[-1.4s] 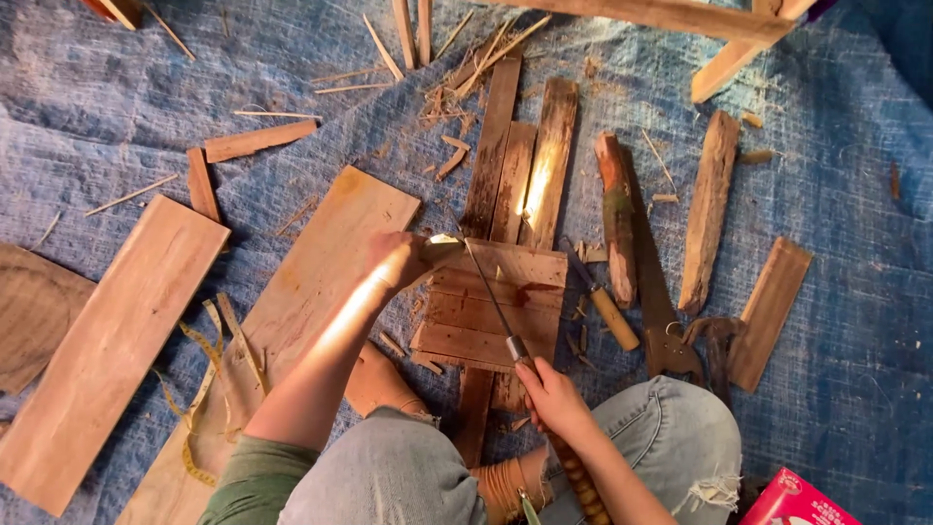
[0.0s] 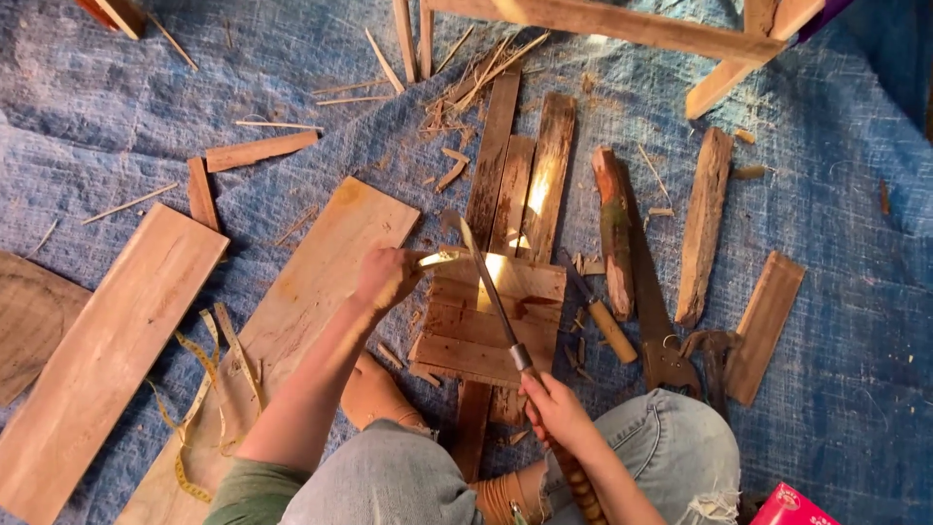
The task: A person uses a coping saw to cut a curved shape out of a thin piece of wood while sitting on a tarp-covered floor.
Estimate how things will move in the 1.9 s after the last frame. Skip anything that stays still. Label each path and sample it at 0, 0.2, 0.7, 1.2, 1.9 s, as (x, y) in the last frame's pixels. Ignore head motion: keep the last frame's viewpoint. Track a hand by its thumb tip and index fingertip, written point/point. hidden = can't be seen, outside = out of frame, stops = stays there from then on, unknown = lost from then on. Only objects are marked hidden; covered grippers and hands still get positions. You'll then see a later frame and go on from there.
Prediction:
left hand: (429, 264)/(431, 254) (427, 263)/(430, 260) (447, 255)/(422, 267) stops

